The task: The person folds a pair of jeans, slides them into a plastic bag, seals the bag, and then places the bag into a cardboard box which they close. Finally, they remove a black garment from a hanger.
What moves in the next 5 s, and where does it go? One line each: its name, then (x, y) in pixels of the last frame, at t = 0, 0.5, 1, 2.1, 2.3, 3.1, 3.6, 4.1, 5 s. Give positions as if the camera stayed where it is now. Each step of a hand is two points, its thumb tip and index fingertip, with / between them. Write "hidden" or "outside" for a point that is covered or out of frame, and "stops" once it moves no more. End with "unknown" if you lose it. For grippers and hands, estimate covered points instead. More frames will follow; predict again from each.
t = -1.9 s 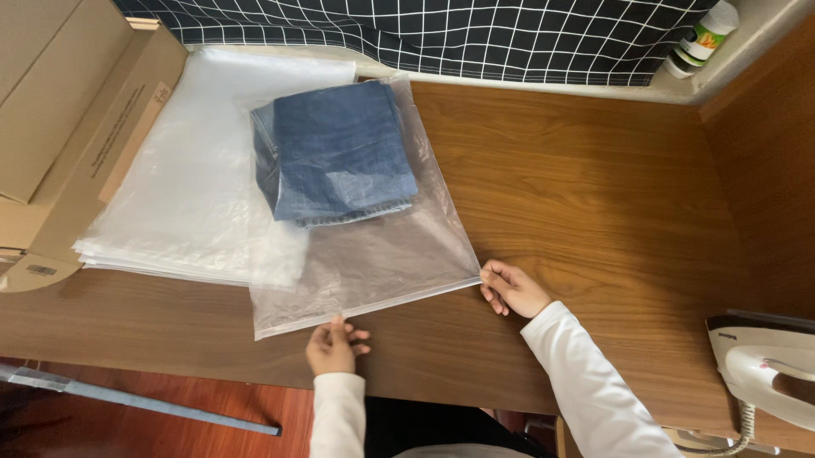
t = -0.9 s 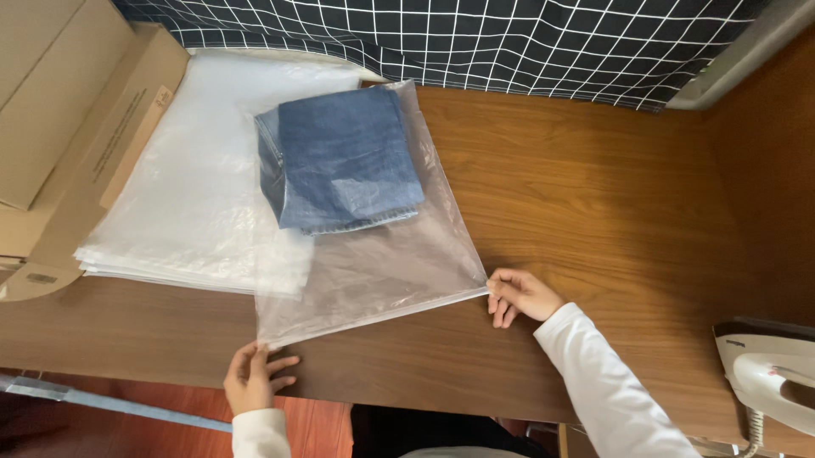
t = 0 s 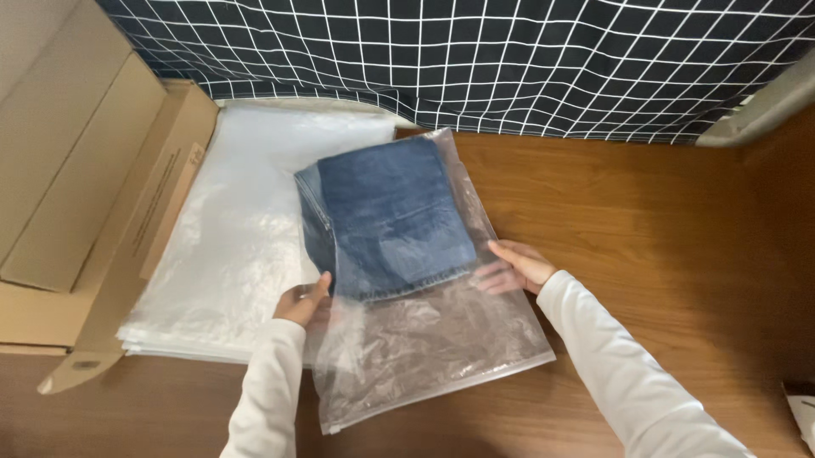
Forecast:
clear plastic bag with folded blue jeans: (405, 257) (376, 247) (350, 230) (382, 241) stops
left hand: (337, 283)/(317, 295) (319, 257)/(303, 265) (274, 264)/(266, 269) (374, 257)/(379, 265) (470, 313)/(462, 303) outside outside outside outside
right hand: (490, 248)/(483, 255) (446, 260)/(450, 258) (414, 251)/(421, 249) (621, 385)/(598, 384) outside outside outside outside outside

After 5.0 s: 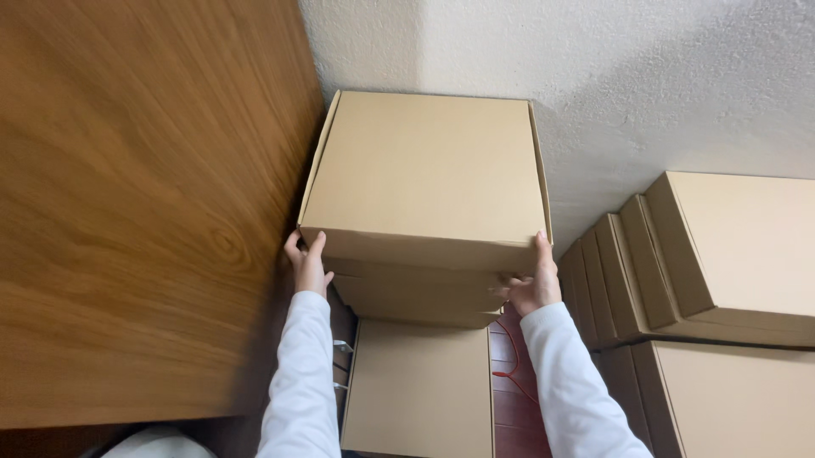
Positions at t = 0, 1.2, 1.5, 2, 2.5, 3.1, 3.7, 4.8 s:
brown cardboard box with hinged lid: (427, 176) (470, 287) (493, 351) outside outside outside outside outside
left hand: (324, 235)/(299, 234) outside/(262, 449) outside outside outside unknown
right hand: (538, 234)/(545, 257) (677, 432)/(630, 397) outside outside outside outside outside outside

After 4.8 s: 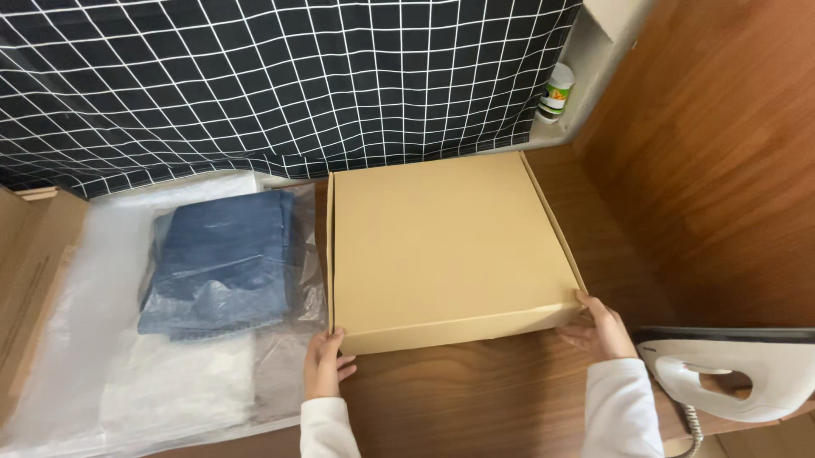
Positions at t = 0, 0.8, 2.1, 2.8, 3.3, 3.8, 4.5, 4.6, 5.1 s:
brown cardboard box with hinged lid: (448, 252) (448, 259) (456, 258) (445, 252) (442, 203) (426, 155) (436, 158) (439, 158) (453, 194)
left hand: (339, 339)/(338, 337) (342, 335)/(335, 347) (322, 325)/(330, 299) (261, 210)/(294, 220) (257, 103)/(269, 81) (292, 63)/(280, 46) (323, 133)/(331, 124) (329, 135)/(336, 131) (302, 231)/(298, 221)
right hand: (579, 300)/(568, 303) (570, 302)/(572, 335) (597, 285)/(589, 291) (685, 173)/(596, 186) (649, 88)/(604, 90) (559, 67)/(574, 35) (535, 115)/(563, 80) (542, 112)/(572, 80) (546, 161)/(538, 142)

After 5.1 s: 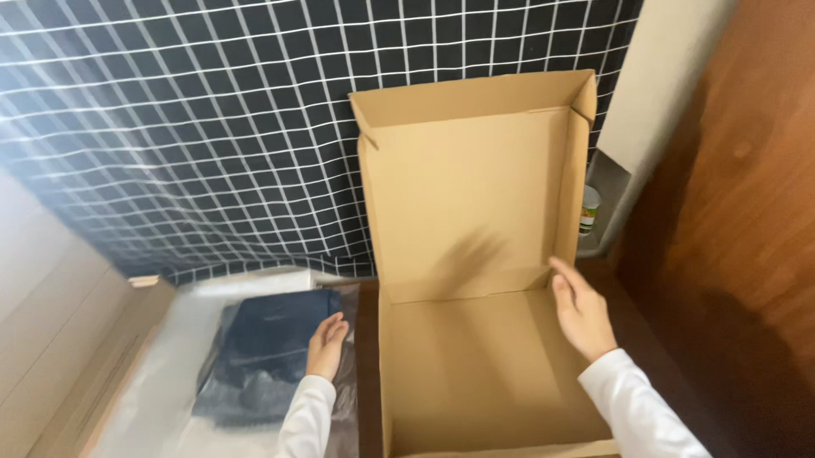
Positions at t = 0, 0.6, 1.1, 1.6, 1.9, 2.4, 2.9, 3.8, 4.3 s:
clear plastic bag with folded blue jeans: (274, 379) (274, 379) (274, 379) (278, 391) (271, 391) (259, 391) (239, 343) (257, 387) (258, 395)
left hand: (345, 333)/(342, 323) (185, 455)/(194, 443) (179, 436)/(175, 437) (195, 437)/(193, 435) (193, 437)/(186, 440) (175, 429)/(181, 436) (147, 349)/(154, 356) outside outside
right hand: (559, 286)/(553, 268) (364, 403)/(365, 404) (347, 427)/(361, 406) (354, 418)/(358, 423) (344, 428)/(351, 428) (328, 424)/(334, 425) (317, 350)/(319, 356) (333, 450)/(332, 452) (331, 446)/(329, 453)

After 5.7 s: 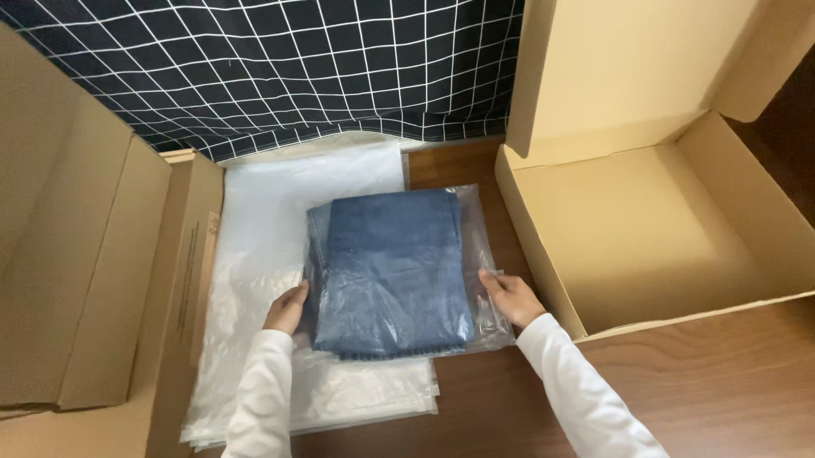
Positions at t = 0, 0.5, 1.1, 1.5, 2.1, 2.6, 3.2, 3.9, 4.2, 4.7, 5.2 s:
clear plastic bag with folded blue jeans: (397, 272) (395, 268) (377, 235) (394, 231) (631, 199) (704, 208) (628, 227) (627, 209) (621, 206) (557, 222) (558, 218)
brown cardboard box with hinged lid: (630, 163) (630, 163) (630, 163) (630, 163) (630, 163) (630, 163) (630, 163) (630, 163) (599, 133) (539, 145) (546, 139)
left hand: (308, 287)/(306, 293) (318, 278)/(315, 290) (290, 208)/(297, 234) (273, 223)/(288, 223) (479, 248)/(480, 244) (570, 228)/(561, 227) (537, 245)/(530, 245) (555, 238)/(552, 238) (557, 232)/(551, 231) (484, 249)/(479, 249) (471, 239)/(463, 229)
right hand: (482, 279)/(482, 296) (485, 272)/(483, 279) (463, 278)/(454, 281) (498, 266)/(485, 271) (789, 168)/(789, 173) outside (725, 217)/(720, 220) (721, 191)/(713, 202) (709, 194)/(700, 204) (657, 213)/(646, 213) (659, 206)/(652, 196)

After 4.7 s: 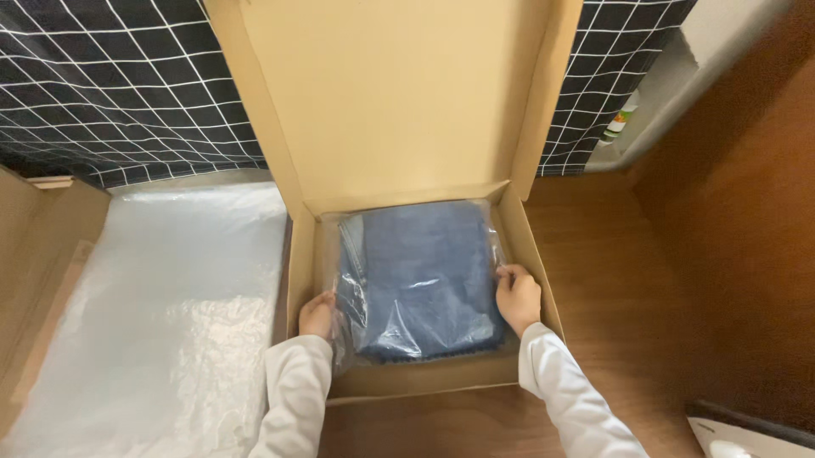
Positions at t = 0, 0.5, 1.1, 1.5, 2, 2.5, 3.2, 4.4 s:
brown cardboard box with hinged lid: (407, 204) (411, 199) (411, 196) (416, 208) (418, 264) (414, 317) (408, 287) (410, 290)
left hand: (340, 304)/(341, 302) (334, 291)/(331, 279) (299, 211)/(262, 180) (290, 210)/(257, 177) (209, 266)/(173, 211) (220, 356)/(195, 309) (266, 391)/(265, 351) (252, 387)/(241, 346)
right hand: (509, 282)/(502, 280) (506, 277)/(504, 265) (519, 181)/(540, 150) (541, 197)/(546, 179) (641, 218)/(638, 191) (619, 323)/(619, 287) (561, 357)/(556, 337) (590, 381)/(587, 320)

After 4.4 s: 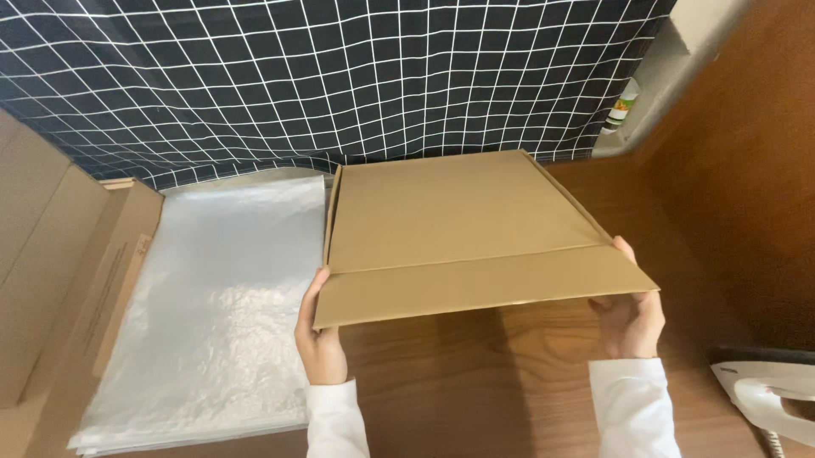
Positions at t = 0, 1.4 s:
left hand: (339, 312)/(327, 279) (340, 316)/(305, 285)
right hand: (629, 289)/(619, 247) (610, 280)/(638, 241)

